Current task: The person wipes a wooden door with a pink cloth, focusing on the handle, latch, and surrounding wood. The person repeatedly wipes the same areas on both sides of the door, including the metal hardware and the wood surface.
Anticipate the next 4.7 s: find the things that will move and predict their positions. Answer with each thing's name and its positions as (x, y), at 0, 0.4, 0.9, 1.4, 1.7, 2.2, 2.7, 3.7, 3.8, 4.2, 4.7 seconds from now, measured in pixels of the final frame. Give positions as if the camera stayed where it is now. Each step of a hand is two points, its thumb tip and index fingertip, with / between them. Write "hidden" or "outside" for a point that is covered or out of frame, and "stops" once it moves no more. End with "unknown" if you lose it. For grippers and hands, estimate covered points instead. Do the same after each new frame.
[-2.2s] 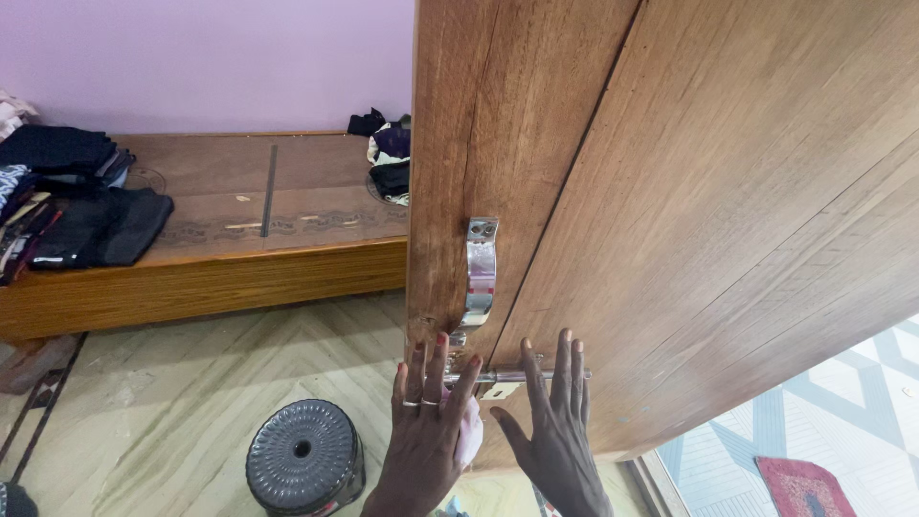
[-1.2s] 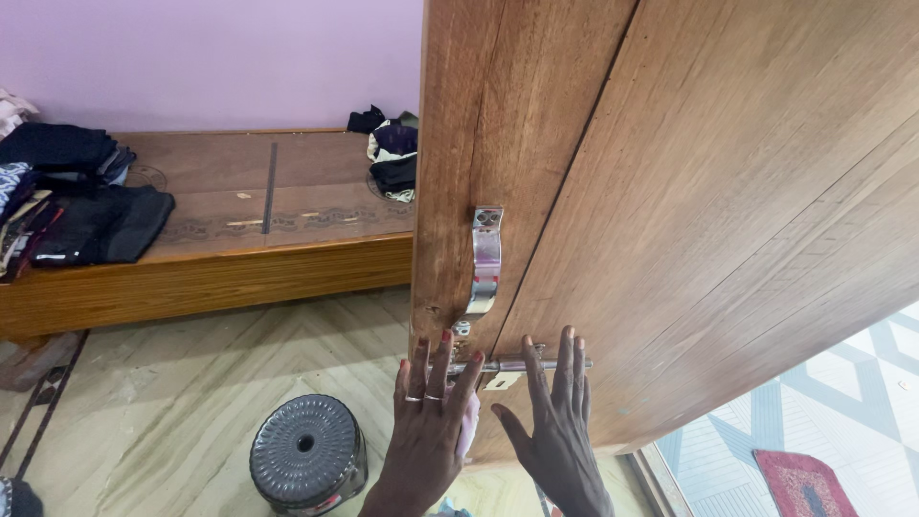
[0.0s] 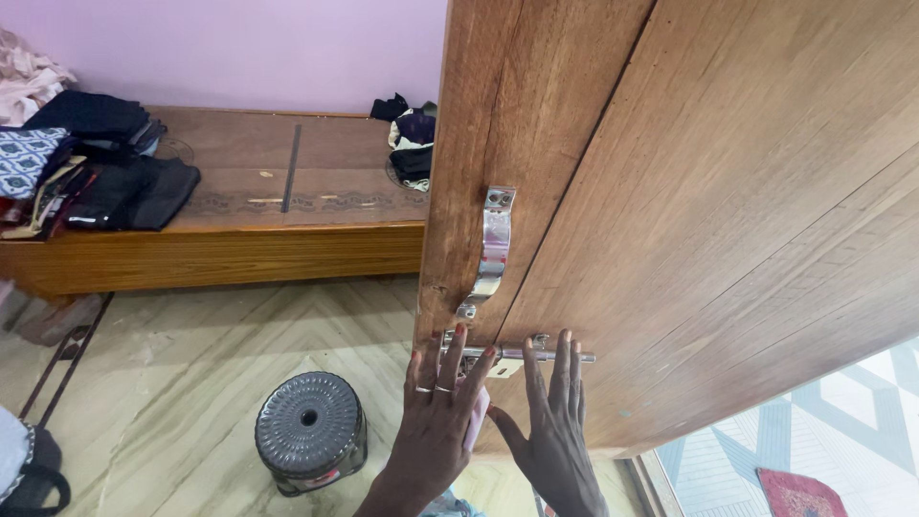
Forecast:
pink cloth: (477, 418) (493, 452) (511, 494) (502, 410) (500, 404) (532, 211) (558, 265) (517, 35) outside (758, 228) (718, 229)
left hand: (480, 397)/(486, 348) (503, 436)/(501, 382) (532, 473)/(533, 418) (491, 435)/(493, 409) (487, 417)/(483, 381) (457, 386)/(446, 327) (442, 322)/(435, 281) (478, 321)/(466, 289) stops
right hand: (491, 411)/(528, 337) (473, 484)/(501, 396) (534, 474)/(516, 427) (505, 466)/(541, 389) (519, 422)/(547, 349) (501, 272)/(489, 242) (514, 292)/(522, 254) (470, 79)/(487, 6) outside (657, 212)/(721, 195) (615, 219)/(663, 192)

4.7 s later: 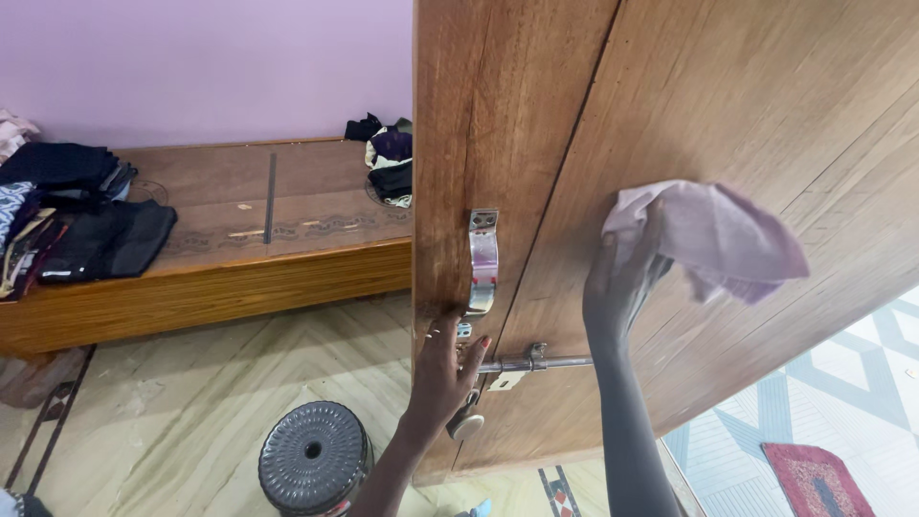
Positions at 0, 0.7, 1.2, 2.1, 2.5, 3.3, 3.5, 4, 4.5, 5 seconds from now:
pink cloth: (711, 234) (729, 126) (488, 344) (506, 374) (499, 388) (621, 362) (564, 380) (551, 324) (703, 298) (569, 323)
left hand: (486, 341)/(464, 306) (485, 353)/(460, 313) (418, 335)/(434, 305) (473, 348)/(461, 313) (475, 358)/(468, 320) (484, 394)/(487, 361) (485, 409)/(487, 361) (487, 396)/(488, 363) (493, 393)/(492, 358) (509, 394)/(504, 359)
right hand: (610, 232)/(654, 202) (622, 152)/(665, 112) (463, 335)/(461, 320) (489, 390)/(479, 367) (477, 394)/(476, 373) (581, 367)/(582, 351) (532, 388)/(539, 368) (519, 340)/(509, 314) (688, 285)/(730, 270) (560, 303)/(578, 273)

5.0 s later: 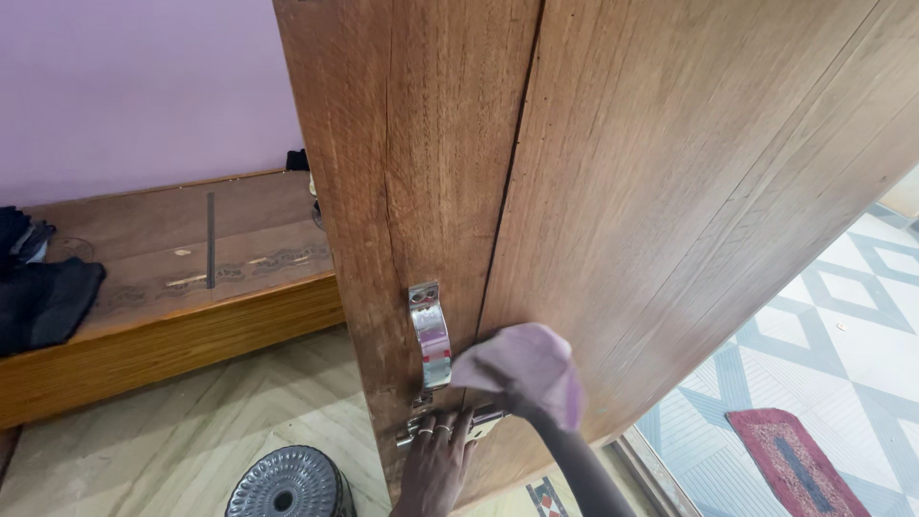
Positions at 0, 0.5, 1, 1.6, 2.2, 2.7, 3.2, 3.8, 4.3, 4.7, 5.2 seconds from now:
pink cloth: (526, 368) (609, 321) (605, 321) (518, 316) (485, 358) (493, 381) (445, 316) (501, 433) (490, 408) (628, 281) (413, 224)
left hand: (475, 445)/(466, 408) (553, 334)/(556, 288) (556, 286)/(566, 222) (457, 379)/(422, 346) (420, 388)/(432, 372) (424, 402)/(429, 391) (372, 466)/(405, 410) (424, 469)/(431, 412) (434, 434)/(425, 409) (442, 435)/(419, 407) (448, 440)/(428, 406)
right hand: (514, 346)/(528, 314) (558, 330)/(579, 299) (591, 308)/(613, 267) (481, 358)/(474, 323) (439, 405)/(446, 351) (434, 423)/(452, 385) (389, 374)/(373, 350) (454, 432)/(470, 396) (459, 394)/(466, 369) (541, 304)/(580, 279) (393, 230)/(393, 170)

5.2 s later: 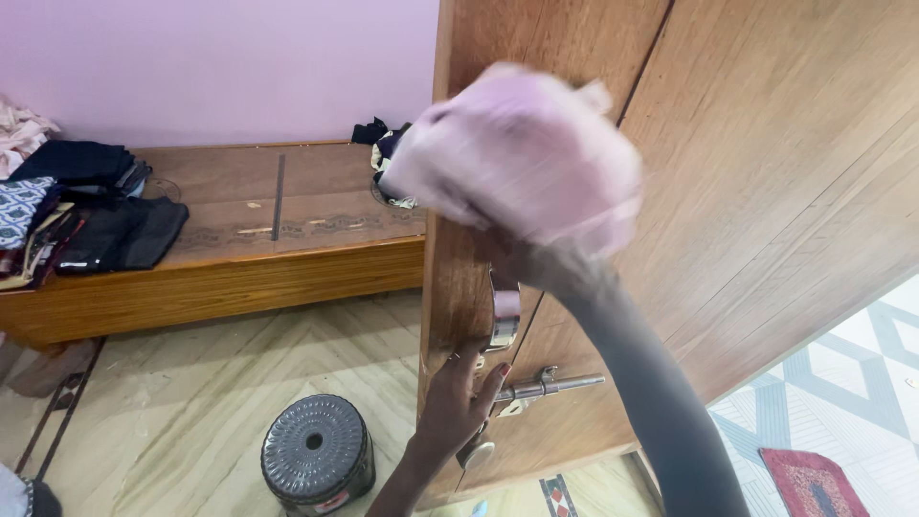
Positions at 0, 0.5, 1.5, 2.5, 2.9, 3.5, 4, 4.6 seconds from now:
pink cloth: (520, 161) (844, 150) (601, 367) (569, 394) (597, 378) (609, 300) (738, 323) (783, 228)
left hand: (505, 369)/(490, 340) (511, 348)/(503, 327) (470, 362)/(472, 341) (485, 421)/(488, 379) (491, 411)/(497, 373) (517, 393)/(513, 368) (575, 306)/(585, 274) (572, 313)/(572, 282)
right hand: (501, 166)/(514, 113) (760, 144)/(816, 128) (559, 352)/(596, 348) (537, 402)/(554, 380) (566, 384)/(583, 363) (608, 285)/(639, 255) (743, 300)/(761, 292) (748, 219)/(799, 187)

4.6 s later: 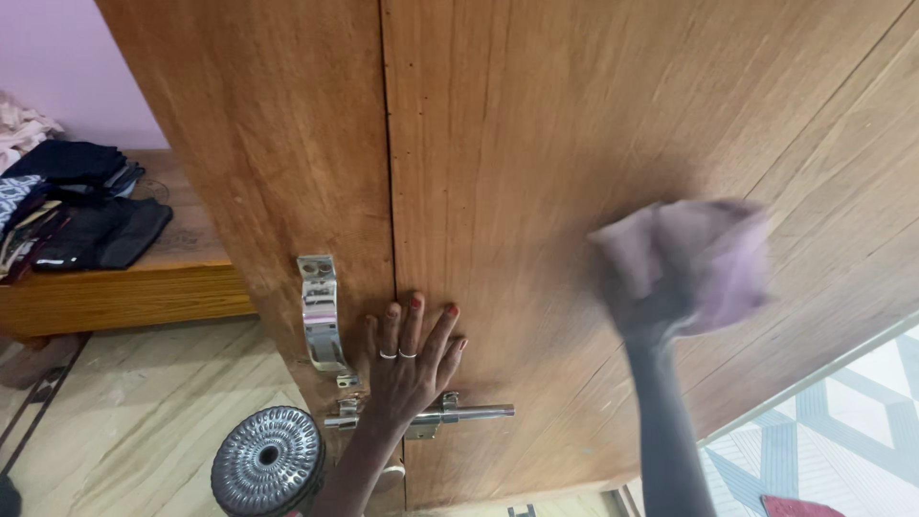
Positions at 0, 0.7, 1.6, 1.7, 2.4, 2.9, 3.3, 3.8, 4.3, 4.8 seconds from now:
pink cloth: (696, 258) (823, 146) (263, 73) (178, 285) (277, 375) (203, 338) (182, 286) (257, 357) (287, 318) (259, 341)
left hand: (464, 344)/(453, 310) (494, 250)/(473, 184) (336, 386)/(286, 337) (333, 384)/(323, 354) (282, 422)/(249, 387) (194, 386)/(173, 291) (214, 282)/(148, 234) (285, 351)/(241, 301) (284, 303)/(240, 260) (286, 337)/(244, 298)
right hand: (658, 245)/(714, 210) (649, 153)/(683, 98) (253, 182)/(248, 151) (233, 280)/(237, 271) (253, 379)/(217, 334) (216, 431)/(182, 369) (317, 377)/(350, 339) (300, 377)/(308, 347) (297, 377)/(308, 360) (287, 374)/(301, 355)

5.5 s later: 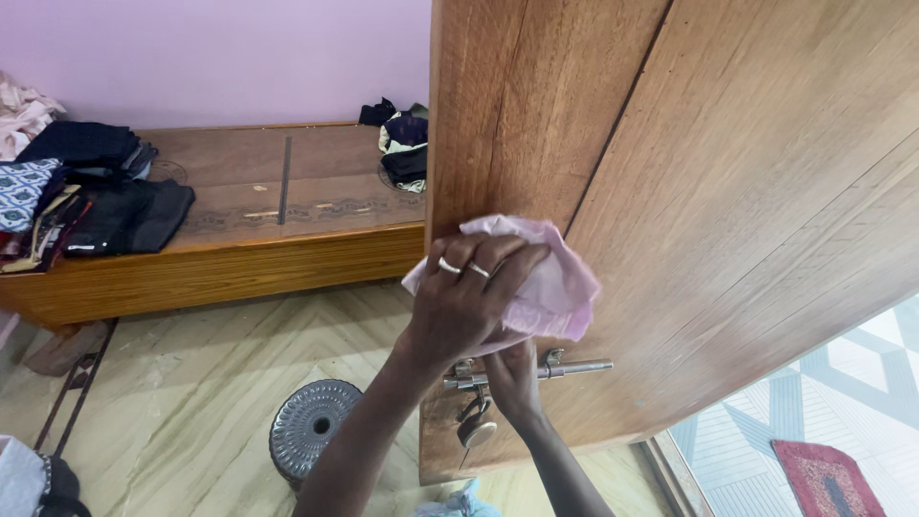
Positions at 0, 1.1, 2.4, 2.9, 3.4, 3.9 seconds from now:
pink cloth: (528, 279) (517, 353) (489, 396) (521, 409) (440, 431) (435, 440)
left hand: (531, 311)/(528, 252) (511, 337)/(483, 301) (439, 367)/(443, 324) (484, 406)/(498, 338) (498, 409)/(499, 357) (473, 422)/(488, 382)
right hand: (483, 342)/(481, 323) (517, 364)/(539, 336) (548, 369)/(564, 326) (581, 360)/(565, 315) (525, 446)/(522, 376) (517, 431)/(500, 375)

